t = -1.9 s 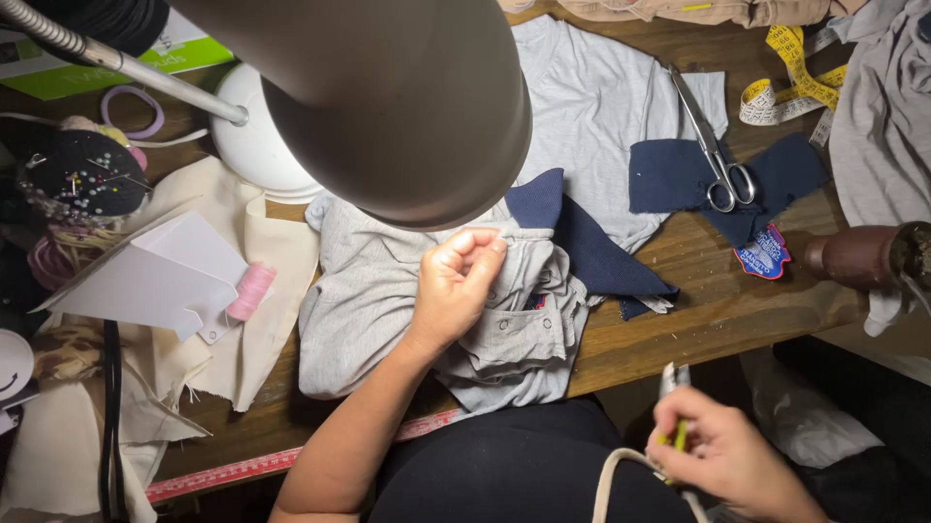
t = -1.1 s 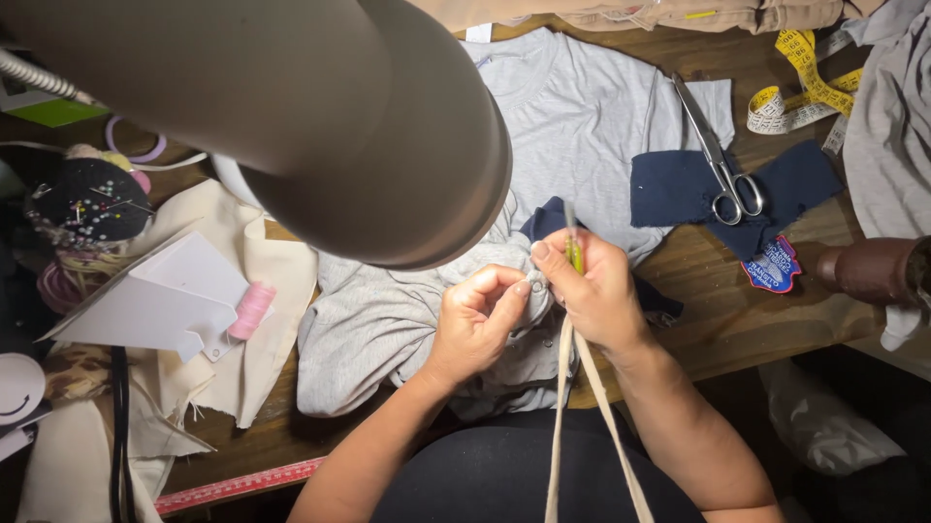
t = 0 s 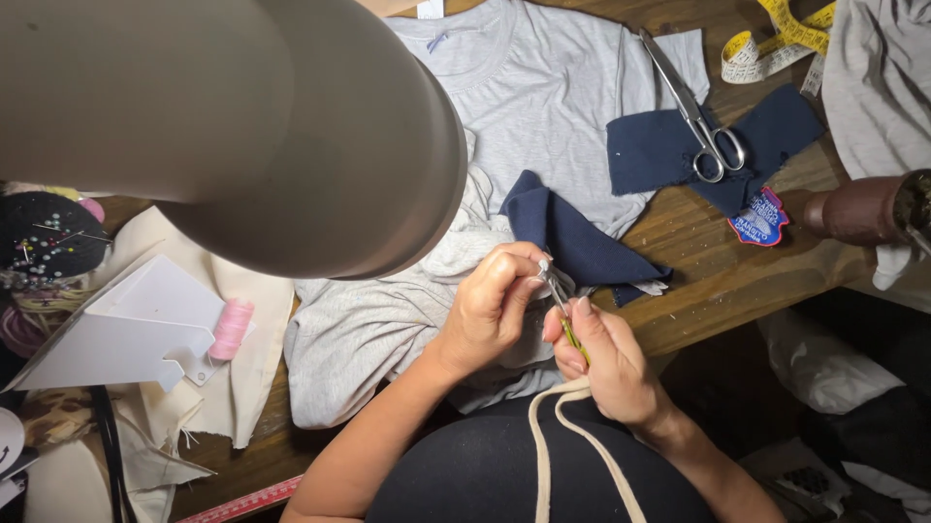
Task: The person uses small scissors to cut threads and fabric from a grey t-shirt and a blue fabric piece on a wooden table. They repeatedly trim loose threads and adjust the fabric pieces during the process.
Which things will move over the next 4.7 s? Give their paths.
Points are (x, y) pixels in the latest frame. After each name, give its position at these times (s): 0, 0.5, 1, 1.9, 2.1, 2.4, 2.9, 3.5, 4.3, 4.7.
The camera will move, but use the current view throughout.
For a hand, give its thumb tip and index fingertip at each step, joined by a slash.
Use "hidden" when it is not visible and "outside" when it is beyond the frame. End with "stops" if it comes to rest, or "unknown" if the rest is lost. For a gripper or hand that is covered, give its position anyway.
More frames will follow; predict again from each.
small thread snips with yellow-green handles: (564, 312) (572, 315) (579, 317) (575, 311) (577, 314) (622, 301) (589, 302) (580, 310) (586, 290) (597, 323)
grey shirt with navy collar: (444, 298) (454, 293) (462, 291) (458, 292) (457, 292) (458, 293) (455, 295) (453, 298) (448, 294) (444, 293)
left hand: (533, 275)/(534, 283) (549, 278)/(555, 277) (554, 276)/(561, 279) (564, 281)/(565, 282) (566, 280)/(568, 283) (560, 278)/(559, 282) (558, 289)/(562, 296) (554, 288)/(553, 297) (547, 300)/(547, 295) (530, 297)/(539, 294)
right hand: (583, 300)/(551, 337) (581, 292)/(552, 330) (578, 289)/(562, 333) (579, 290)/(559, 331) (582, 291)/(563, 334) (589, 296)/(590, 297) (563, 282)/(563, 284) (563, 286)/(566, 283) (554, 284)/(552, 273) (592, 316)/(564, 307)

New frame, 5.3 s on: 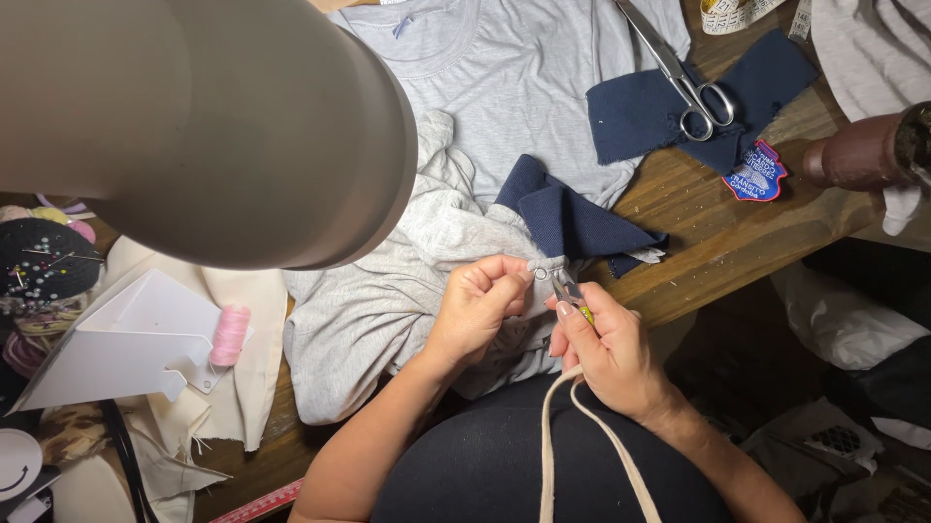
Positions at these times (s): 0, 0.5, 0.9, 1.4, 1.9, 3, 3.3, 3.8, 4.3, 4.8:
small thread snips with yellow-green handles: (577, 305) (578, 306) (586, 310) (575, 305) (588, 317) (570, 316) (571, 317) (570, 326) stops
left hand: (528, 273)/(537, 274) (539, 273)/(545, 270) (530, 272)/(538, 268) (532, 275)/(537, 268) (527, 263)/(532, 271) (549, 264)/(542, 278) (557, 260)/(550, 276) (553, 261)/(551, 280) (546, 274)/(551, 282) (546, 274)/(551, 280)
right hand: (566, 305)/(549, 309) (567, 304)/(551, 312) (570, 299)/(565, 298) (555, 307)/(563, 284) (579, 324)/(567, 325) (558, 311)/(541, 329) (560, 314)/(543, 331) (580, 295)/(539, 328) (574, 299)/(562, 336) (572, 299)/(563, 339)

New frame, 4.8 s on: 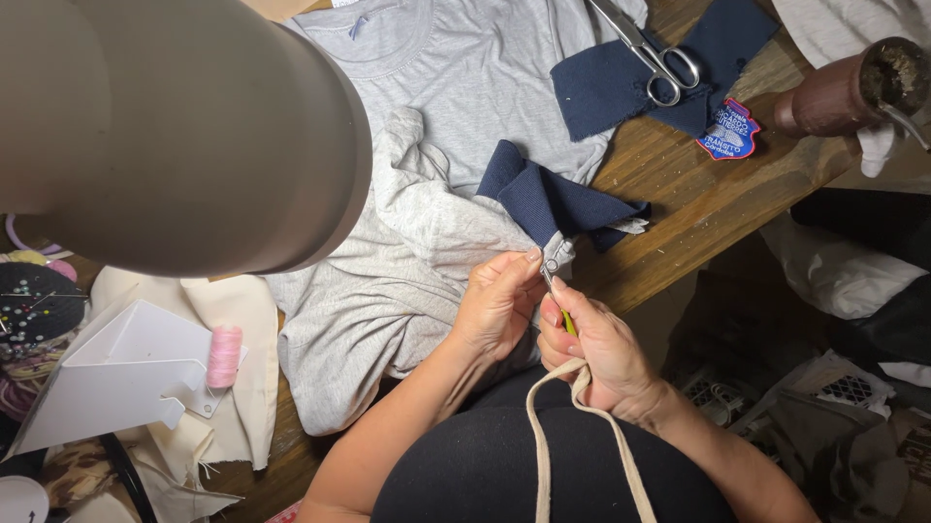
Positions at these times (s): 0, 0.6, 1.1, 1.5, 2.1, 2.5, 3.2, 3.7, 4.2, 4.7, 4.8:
small thread snips with yellow-green handles: (561, 308) (563, 308) (560, 308) (561, 309) (560, 309) (558, 311) (556, 315) (595, 286) (603, 297) (566, 336) (568, 335)
left hand: (532, 259)/(537, 265) (537, 260)/(541, 267) (536, 260)/(540, 267) (539, 262)/(542, 269) (536, 264)/(541, 269) (538, 265)/(541, 271) (538, 267)/(540, 273) (536, 281)/(534, 287) (528, 281)/(530, 290) (538, 281)/(541, 292) (538, 281)/(542, 291)
right hand: (557, 279)/(553, 320) (562, 280)/(553, 321) (560, 280)/(550, 321) (561, 280)/(553, 325) (567, 276)/(551, 325) (562, 276)/(553, 324) (561, 279)/(549, 327) (554, 285)/(563, 265) (569, 293)/(573, 271) (580, 314)/(539, 337) (581, 314)/(542, 336)

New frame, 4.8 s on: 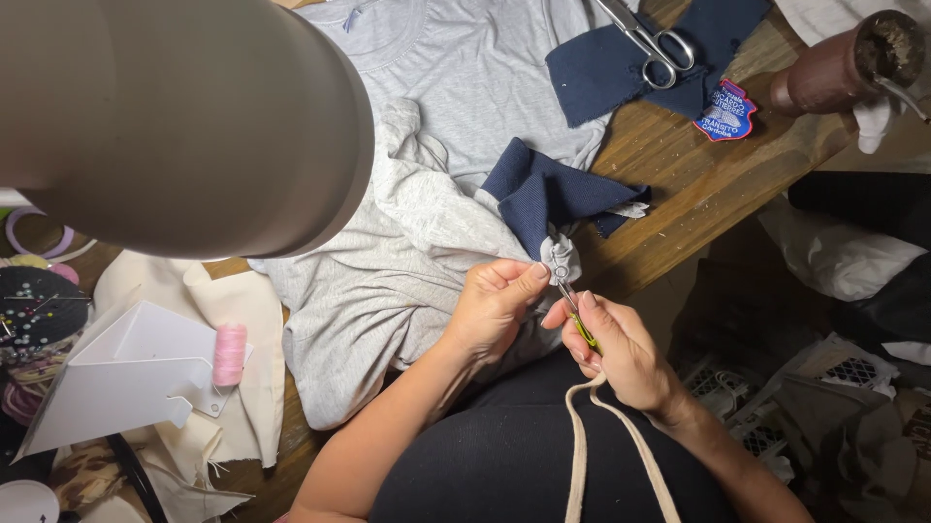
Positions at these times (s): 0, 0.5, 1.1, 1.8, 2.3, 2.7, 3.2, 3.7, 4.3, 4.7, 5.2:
small thread snips with yellow-green handles: (576, 315) (583, 320) (587, 319) (574, 309) (578, 312) (572, 312) (571, 314) (570, 318) (570, 328) (627, 320) (598, 288)
left hand: (544, 263)/(548, 274) (551, 266)/(558, 273) (551, 266)/(558, 271) (550, 264)/(557, 274) (545, 267)/(552, 277) (552, 265)/(559, 277) (551, 267)/(557, 279) (545, 271)/(546, 285) (539, 263)/(533, 285) (555, 268)/(543, 291) (564, 285)/(539, 283)
right hand: (589, 293)/(551, 318) (589, 289)/(554, 323) (591, 290)/(560, 327) (579, 281)/(566, 316) (583, 282)/(564, 319) (577, 281)/(559, 315) (576, 283)/(564, 321) (577, 288)/(564, 326) (575, 300)/(556, 342) (576, 319)/(595, 300) (568, 290)/(570, 259)

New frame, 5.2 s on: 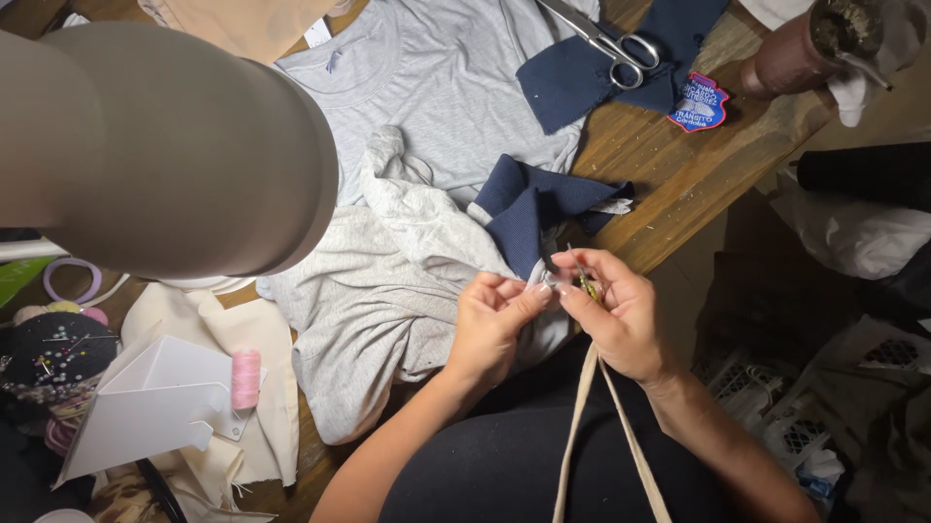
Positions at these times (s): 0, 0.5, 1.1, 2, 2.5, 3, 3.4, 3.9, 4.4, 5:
small thread snips with yellow-green handles: (586, 283) (560, 255) (560, 242) (558, 278) (547, 314) (545, 318) (549, 321) (553, 308) (555, 223) (509, 242)
grey shirt with navy collar: (436, 283) (433, 283) (430, 283) (426, 282) (426, 280) (425, 280) (424, 282) (423, 284) (430, 292) (391, 314)
left hand: (555, 284)/(533, 286) (540, 289)/(523, 265) (476, 259)/(519, 270) (511, 273)/(517, 270) (514, 274)/(514, 266) (509, 266)/(519, 265) (520, 268)/(530, 269) (517, 276)/(519, 271) (539, 319)/(545, 301) (490, 293)/(482, 284)
right hand: (558, 288)/(557, 258) (548, 255)/(540, 260) (539, 244)/(541, 255) (534, 284)/(531, 281) (538, 299)/(517, 315) (538, 304)/(516, 316) (543, 305)/(520, 315) (539, 304)/(526, 328) (529, 235)/(535, 224) (466, 256)/(465, 254)

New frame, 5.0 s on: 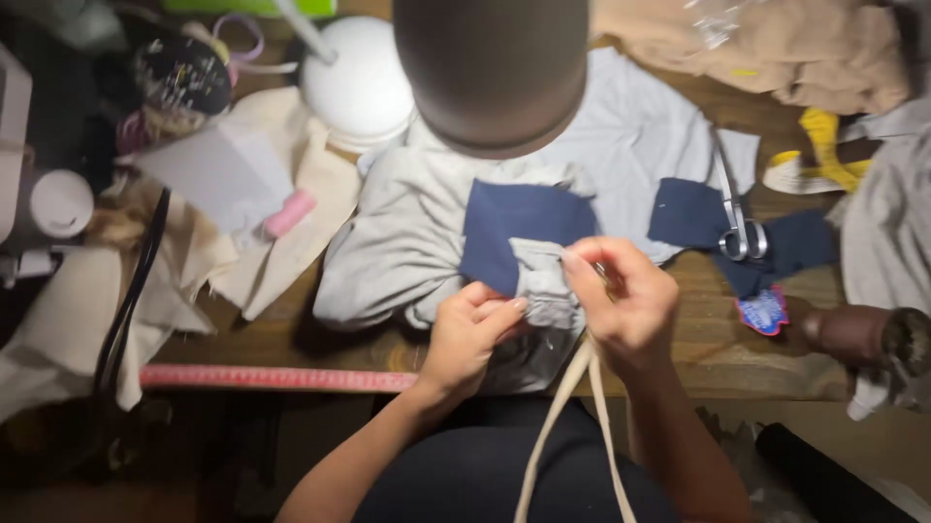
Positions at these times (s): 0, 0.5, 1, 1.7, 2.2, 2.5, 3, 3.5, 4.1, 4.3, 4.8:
small thread snips with yellow-green handles: (599, 273) (681, 247) (590, 311) (527, 355) (522, 365) (521, 366) (520, 368) (535, 368) stops
grey shirt with navy collar: (454, 254) (459, 256) (449, 254) (458, 259) (468, 256) (468, 255) (468, 253) (476, 254) stops
left hand: (528, 304)/(524, 294) (522, 273)/(528, 295) (514, 276)/(509, 300) (514, 287)/(517, 291) (524, 298)/(527, 301) (513, 302)/(516, 305) (519, 303)/(521, 315) (537, 313)/(535, 335) (540, 310)/(539, 335) (541, 311)/(537, 337) (536, 317)/(535, 337)
right hand: (558, 257)/(561, 255) (646, 220)/(673, 188) (591, 167)/(582, 148) (546, 327)/(500, 336) (543, 343)/(501, 350) (544, 338)/(500, 345) (545, 343)/(498, 350) (552, 341)/(514, 356) (555, 341)/(522, 361) (563, 344)/(520, 356) (560, 345)/(526, 370)

